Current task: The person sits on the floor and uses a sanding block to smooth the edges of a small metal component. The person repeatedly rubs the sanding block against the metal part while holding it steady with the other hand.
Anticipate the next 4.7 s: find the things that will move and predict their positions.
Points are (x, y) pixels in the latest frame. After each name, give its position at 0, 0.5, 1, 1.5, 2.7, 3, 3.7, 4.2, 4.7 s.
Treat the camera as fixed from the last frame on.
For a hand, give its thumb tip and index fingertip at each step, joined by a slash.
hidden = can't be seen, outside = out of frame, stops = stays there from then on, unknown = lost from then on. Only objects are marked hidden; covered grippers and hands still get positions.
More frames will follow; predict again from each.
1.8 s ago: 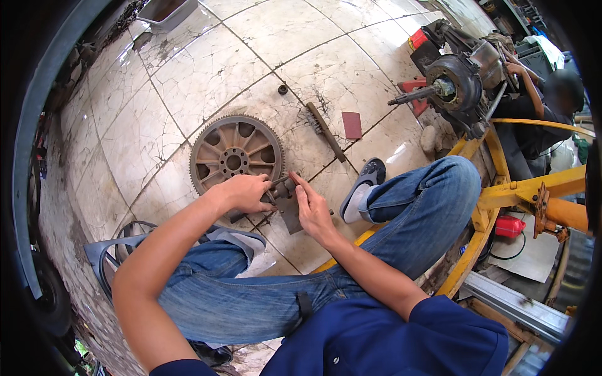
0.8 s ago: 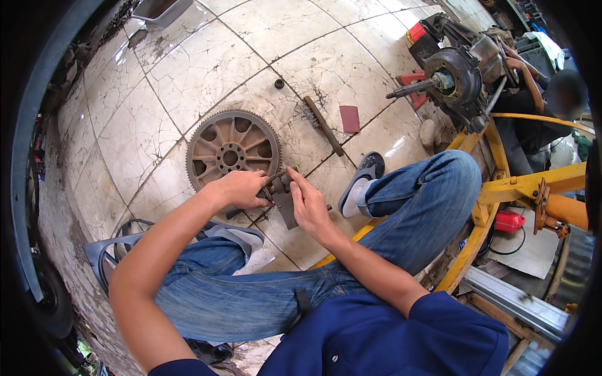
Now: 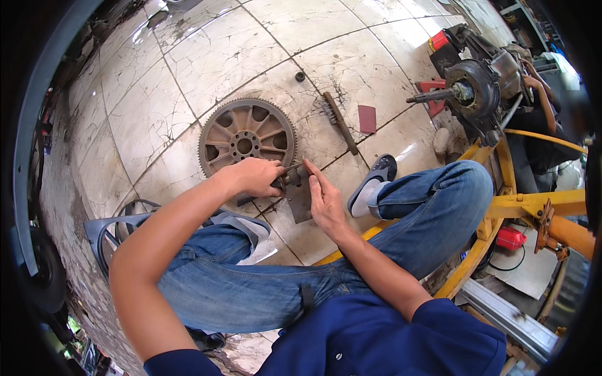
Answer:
right hand: (309, 176)/(305, 162) (310, 175)/(306, 161) (310, 175)/(306, 161) (311, 174)/(305, 163) (310, 174)/(306, 160) (308, 177)/(305, 162) (304, 176)/(302, 162) (301, 176)/(298, 161) (294, 179)/(296, 158)

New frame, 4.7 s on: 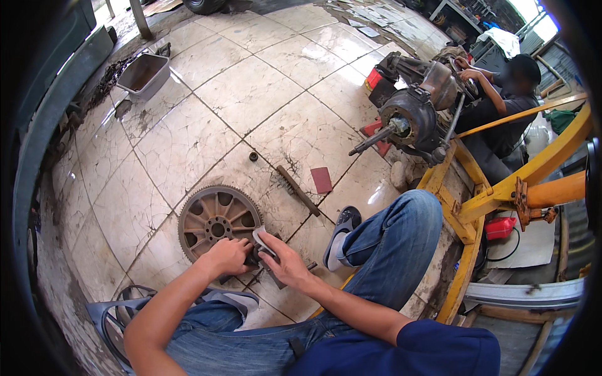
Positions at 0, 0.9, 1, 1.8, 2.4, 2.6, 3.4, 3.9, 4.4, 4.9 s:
folded red sandpaper: (262, 237) (268, 241) (268, 241) (266, 239) (268, 240) (269, 241) (271, 237) stops
right hand: (264, 251)/(261, 233) (271, 250)/(268, 238) (271, 250)/(268, 237) (271, 247)/(268, 236) (271, 247)/(269, 237) (272, 247)/(269, 237) (273, 245)/(271, 239) stops

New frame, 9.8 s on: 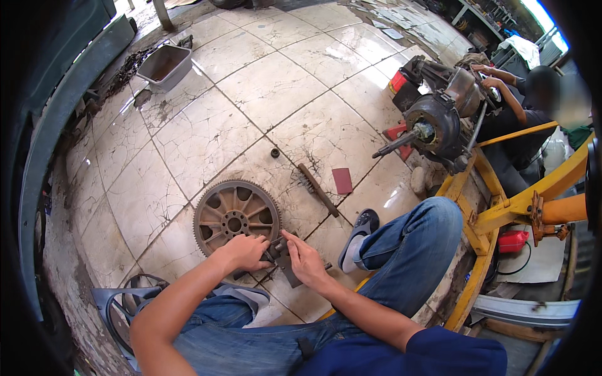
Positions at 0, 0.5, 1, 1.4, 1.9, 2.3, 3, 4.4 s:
left hand: (267, 269)/(262, 247) (273, 266)/(264, 243) (276, 258)/(266, 239) (275, 254)/(268, 237) (275, 259)/(270, 240) (276, 260)/(270, 242) (276, 259)/(270, 241) (279, 254)/(271, 235)

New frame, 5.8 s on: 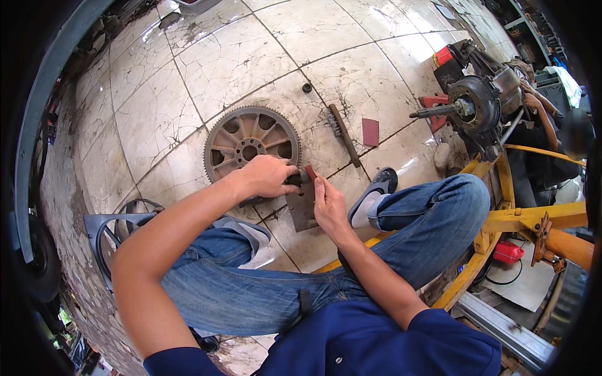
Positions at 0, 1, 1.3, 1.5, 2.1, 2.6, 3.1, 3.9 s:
left hand: (296, 193)/(290, 172) (295, 193)/(289, 171) (294, 192)/(288, 172) (295, 194)/(288, 174) (295, 192)/(288, 172) (294, 190)/(286, 168) (294, 196)/(288, 174) (294, 207)/(281, 181)

